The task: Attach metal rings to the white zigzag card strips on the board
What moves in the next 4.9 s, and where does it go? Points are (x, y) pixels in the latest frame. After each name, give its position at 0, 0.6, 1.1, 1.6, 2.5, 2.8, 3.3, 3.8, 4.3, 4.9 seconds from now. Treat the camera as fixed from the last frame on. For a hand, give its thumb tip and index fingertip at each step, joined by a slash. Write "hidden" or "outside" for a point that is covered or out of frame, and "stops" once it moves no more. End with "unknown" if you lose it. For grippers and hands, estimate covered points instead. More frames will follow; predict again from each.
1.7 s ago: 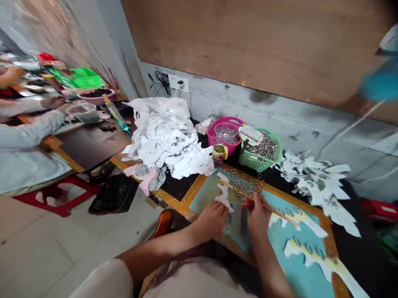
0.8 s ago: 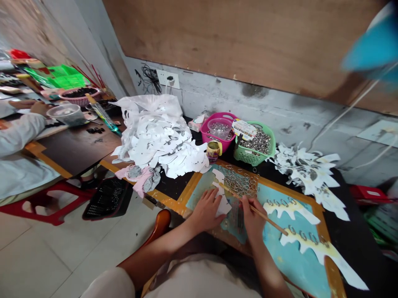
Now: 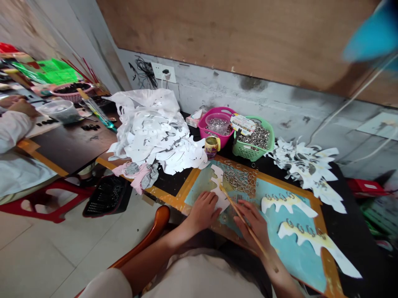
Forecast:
long wooden glue brush: (245, 223) (247, 242) (291, 248) (256, 127) (265, 164) (257, 181) (254, 181) (256, 189) (263, 190) (260, 191)
right hand: (236, 217)/(235, 206) (239, 231)/(228, 225) (270, 240)/(262, 231) (245, 121)/(240, 129) (259, 159)/(259, 164) (249, 180)/(249, 184) (246, 179)/(246, 185) (252, 185)/(251, 190) (254, 187)/(252, 191) (253, 188)/(252, 194)

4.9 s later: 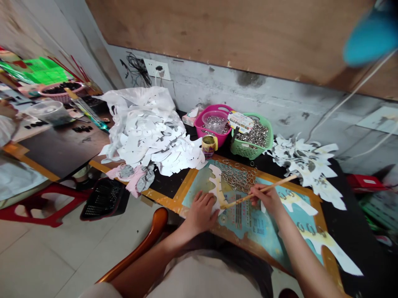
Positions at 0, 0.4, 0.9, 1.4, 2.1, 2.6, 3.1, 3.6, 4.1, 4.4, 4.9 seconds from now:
long wooden glue brush: (260, 191) (272, 189) (258, 181) (255, 176) (250, 196) (239, 209) (251, 204) (249, 186) (219, 129) (245, 132) (246, 172)
white zigzag card strip: (218, 188) (218, 188) (218, 189) (218, 189) (218, 201) (220, 206) stops
left hand: (218, 210)/(219, 201) (218, 210)/(219, 201) (218, 210)/(219, 201) (218, 210)/(219, 201) (225, 224)/(219, 218) (209, 187)/(210, 180) (209, 187)/(209, 180) (209, 187)/(210, 180) (208, 187)/(209, 180) stops
right hand: (253, 188)/(252, 194) (261, 184)/(259, 188) (248, 179)/(248, 181) (244, 174)/(243, 176) (240, 193)/(239, 193) (232, 203)/(229, 198) (237, 197)/(233, 193) (237, 182)/(233, 182) (210, 131)/(214, 137) (237, 127)/(235, 136) (238, 170)/(237, 174)

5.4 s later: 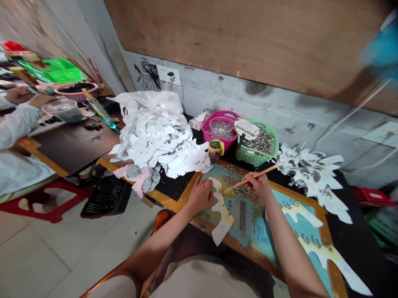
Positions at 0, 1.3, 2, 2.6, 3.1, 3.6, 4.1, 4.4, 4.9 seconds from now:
long wooden glue brush: (251, 178) (260, 209) (251, 142) (262, 148) (259, 182) (259, 183) (261, 182) (260, 196) (248, 232)
right hand: (245, 175)/(243, 180) (247, 203)/(245, 199) (238, 137)/(238, 145) (254, 142)/(252, 151) (250, 177)/(250, 184) (252, 178)/(253, 186) (252, 177)/(252, 184) (249, 193)/(249, 193) (242, 227)/(235, 222)

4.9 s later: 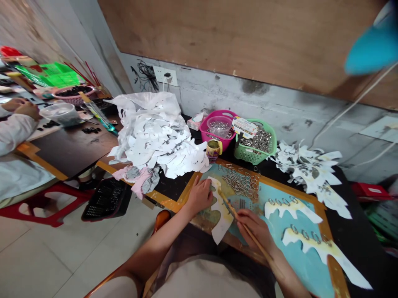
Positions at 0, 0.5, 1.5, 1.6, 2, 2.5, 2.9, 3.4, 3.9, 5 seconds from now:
long wooden glue brush: (248, 230) (271, 236) (266, 204) (266, 204) (265, 203) (338, 233) outside (391, 282) outside outside
white zigzag card strip: (223, 209) (223, 210) (222, 209) (223, 209) (222, 211) (223, 210) (222, 204) (242, 210) (269, 231) (279, 235)
white zigzag card strip with rings: (323, 249) (323, 249) (323, 249) (323, 249) (323, 249) (323, 249) (323, 249) (347, 255) (385, 274) (373, 266)
left hand: (210, 192)/(213, 184) (210, 192)/(213, 184) (212, 193)/(214, 184) (215, 200)/(214, 183) (214, 206)/(214, 182) (212, 200)/(211, 184) (215, 234)/(216, 237) (259, 239)/(258, 241) (306, 266)/(303, 262) (254, 178)/(254, 179)
right hand: (241, 225)/(235, 220) (254, 227)/(248, 220) (253, 201)/(250, 201) (253, 201)/(250, 202) (255, 201)/(252, 203) (363, 236)/(330, 224) outside (365, 277)/(369, 269) outside (384, 288)/(388, 284)

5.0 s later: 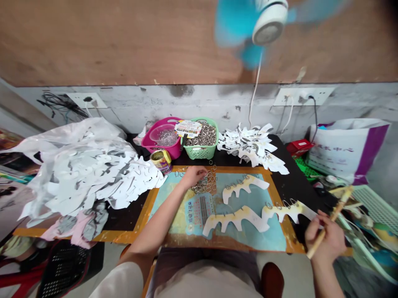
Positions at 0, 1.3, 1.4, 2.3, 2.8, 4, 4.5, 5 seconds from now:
small metal ring: (206, 174) (215, 214) stops
small metal ring: hidden hidden (204, 186) (224, 212) (225, 206) (224, 212) stops
small metal ring: hidden hidden hidden hidden hidden hidden (206, 171) (232, 198)
left hand: (206, 174)/(208, 175) (212, 195)/(214, 196) (205, 190)/(206, 189) (223, 212)/(226, 214) (223, 202)/(226, 204) (205, 176)/(208, 176) (205, 171)/(207, 171) (230, 201)/(233, 201)

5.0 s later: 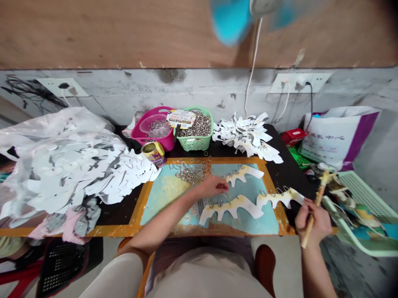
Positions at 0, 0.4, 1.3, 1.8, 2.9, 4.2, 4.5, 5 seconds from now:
small metal ring: (227, 188) (230, 200) stops
small metal ring: hidden hidden hidden hidden (172, 169) (183, 162) (204, 172) (229, 184)
left hand: (225, 191)/(228, 191) (229, 199)/(231, 202) (233, 201)/(238, 197) (232, 200)/(234, 199) (170, 170)/(172, 169) (184, 162)/(183, 161) (206, 175)/(205, 169) (229, 180)/(229, 184)

